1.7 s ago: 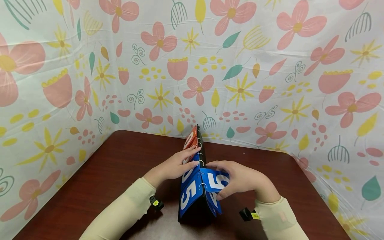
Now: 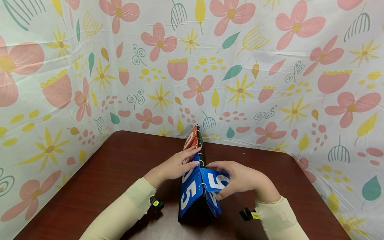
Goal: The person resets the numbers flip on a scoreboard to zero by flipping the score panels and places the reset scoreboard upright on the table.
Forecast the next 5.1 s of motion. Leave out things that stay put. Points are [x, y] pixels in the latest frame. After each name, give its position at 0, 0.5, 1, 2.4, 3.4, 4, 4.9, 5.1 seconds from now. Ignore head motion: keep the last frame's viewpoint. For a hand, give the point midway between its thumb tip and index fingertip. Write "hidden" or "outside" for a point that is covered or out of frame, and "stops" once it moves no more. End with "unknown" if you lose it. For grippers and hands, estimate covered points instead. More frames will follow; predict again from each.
right hand: [217, 180] [227, 175] [236, 166] [204, 175] [201, 192] [200, 195] [205, 183] [208, 178]

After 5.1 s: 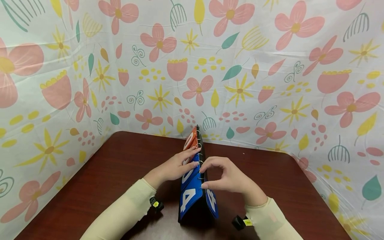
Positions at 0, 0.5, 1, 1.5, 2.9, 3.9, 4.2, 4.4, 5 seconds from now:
right hand: [207, 179] [210, 173] [210, 175] [212, 184] [212, 191] [216, 188] [221, 183] [225, 178] [235, 167]

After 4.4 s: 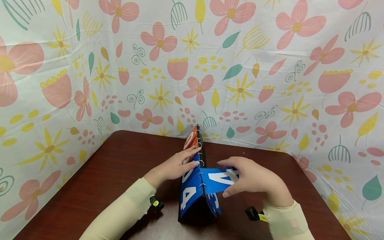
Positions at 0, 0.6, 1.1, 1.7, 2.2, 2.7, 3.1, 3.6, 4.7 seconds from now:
right hand: [225, 178] [235, 167] [236, 153] [211, 163] [199, 179] [200, 189] [197, 193] [198, 196] [211, 190]

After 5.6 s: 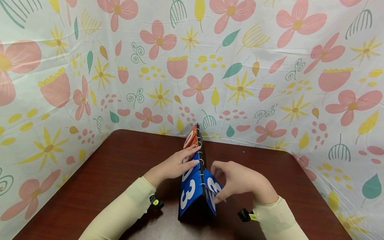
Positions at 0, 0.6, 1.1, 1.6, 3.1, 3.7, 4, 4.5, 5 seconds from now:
right hand: [219, 187] [236, 169] [225, 154] [199, 178] [211, 188] [214, 192] [217, 188] [226, 181] [236, 171]

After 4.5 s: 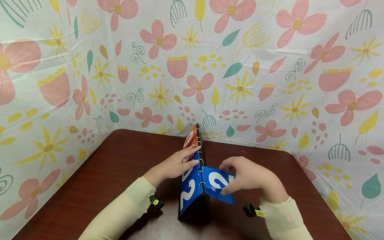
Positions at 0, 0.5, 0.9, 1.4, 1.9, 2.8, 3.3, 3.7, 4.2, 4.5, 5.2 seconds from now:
right hand: [226, 181] [236, 171] [236, 156] [207, 165] [196, 186] [189, 189] [191, 194] [194, 198] [213, 188] [210, 188] [219, 184]

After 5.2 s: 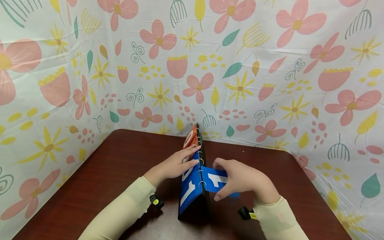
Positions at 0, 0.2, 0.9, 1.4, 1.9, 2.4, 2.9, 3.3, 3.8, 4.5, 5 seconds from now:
flip scoreboard with blue and red number cards: [196, 175] [196, 175] [196, 175] [196, 175] [195, 176] [195, 175] [196, 175] [195, 176] [196, 173] [196, 167] [194, 164]
right hand: [219, 183] [226, 178] [226, 155] [200, 176] [195, 190] [193, 200] [210, 166] [205, 173] [203, 174] [218, 170] [236, 164]

